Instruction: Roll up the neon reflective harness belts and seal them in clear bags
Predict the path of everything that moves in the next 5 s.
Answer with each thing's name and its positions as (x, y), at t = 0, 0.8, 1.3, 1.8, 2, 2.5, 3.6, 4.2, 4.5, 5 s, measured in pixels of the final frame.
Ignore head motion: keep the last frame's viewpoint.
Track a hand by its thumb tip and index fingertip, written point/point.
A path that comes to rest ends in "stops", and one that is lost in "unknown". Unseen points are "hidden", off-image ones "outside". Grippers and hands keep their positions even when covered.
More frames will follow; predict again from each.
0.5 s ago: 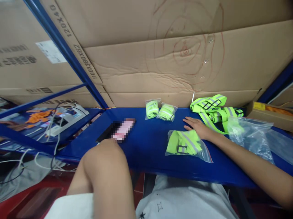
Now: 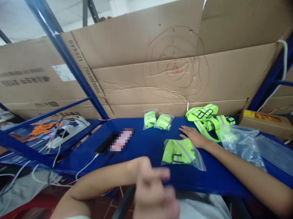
bagged neon reflective harness: (180, 153) (180, 153) (182, 151) (170, 138) (171, 138) (171, 136) (172, 130) stops
neon reflective harness belt: (202, 113) (202, 113) (202, 113) (202, 113) (202, 113) (199, 114) (194, 104) (186, 105) stops
right hand: (180, 135)/(178, 129) (181, 136)/(179, 129) (200, 121)/(198, 115) (199, 123)/(197, 116) (198, 126)/(196, 120) (200, 126)/(192, 120) (194, 89)/(195, 96) (182, 98)/(178, 94) (184, 102)/(184, 87) (184, 102)/(191, 96)

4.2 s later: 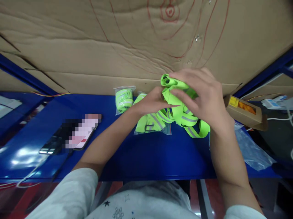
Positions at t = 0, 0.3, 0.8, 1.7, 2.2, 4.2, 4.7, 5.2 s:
neon reflective harness belt: (176, 94) (177, 95) (178, 92) (169, 98) (170, 104) (160, 84) (153, 107) (164, 131)
left hand: (183, 106)/(180, 98) (181, 100)/(180, 96) (175, 97)/(176, 96) (177, 108)/(180, 100) (180, 108)/(181, 100) unknown
right hand: (173, 92)/(167, 78) (175, 96)/(178, 64) (175, 94)/(186, 83) (170, 96)/(170, 85) (182, 115)/(169, 94) (292, 89)/(287, 93) (290, 98)/(273, 103) (271, 98)/(262, 103)

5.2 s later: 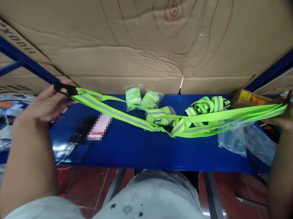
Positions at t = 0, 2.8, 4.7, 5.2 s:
neon reflective harness belt: (170, 125) (162, 123) (161, 128) (163, 132)
left hand: (72, 89)/(70, 82) (59, 87)/(72, 86) unknown
right hand: (287, 89)/(277, 95) (224, 104)/(224, 107) (199, 129)/(197, 119) (209, 132)/(207, 119)

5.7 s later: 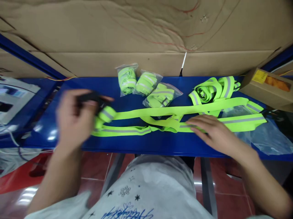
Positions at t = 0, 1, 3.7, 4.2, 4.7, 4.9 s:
neon reflective harness belt: (165, 120) (169, 127) hidden hidden (158, 132) (163, 126)
left hand: (96, 101)/(98, 91) (140, 118)/(141, 113) unknown
right hand: (193, 130)/(186, 126) (188, 140)/(190, 137) unknown

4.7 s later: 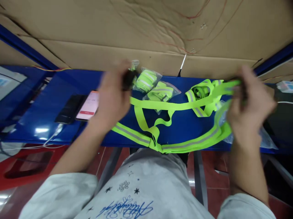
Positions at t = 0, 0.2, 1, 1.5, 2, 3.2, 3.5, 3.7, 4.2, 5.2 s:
neon reflective harness belt: (159, 125) (162, 121) (159, 125) (160, 124) (164, 123) (164, 123) (161, 122) (159, 121) (168, 113) (171, 111)
left hand: (136, 92)/(145, 70) (163, 96)/(168, 79) (166, 95)/(166, 76) (165, 95)/(169, 73) (170, 94)/(173, 72) (180, 105)/(180, 93) (176, 109)/(176, 99) (171, 105)/(170, 100) (179, 116)/(180, 108) (178, 120)/(180, 123)
right hand: (220, 93)/(218, 72) (187, 93)/(182, 75) (182, 92)/(180, 76) (172, 100)/(176, 79) (181, 97)/(172, 89) (176, 92)/(167, 90) (170, 103)/(169, 84) (161, 104)/(160, 88) (176, 85)/(178, 87) (179, 86)/(176, 95)

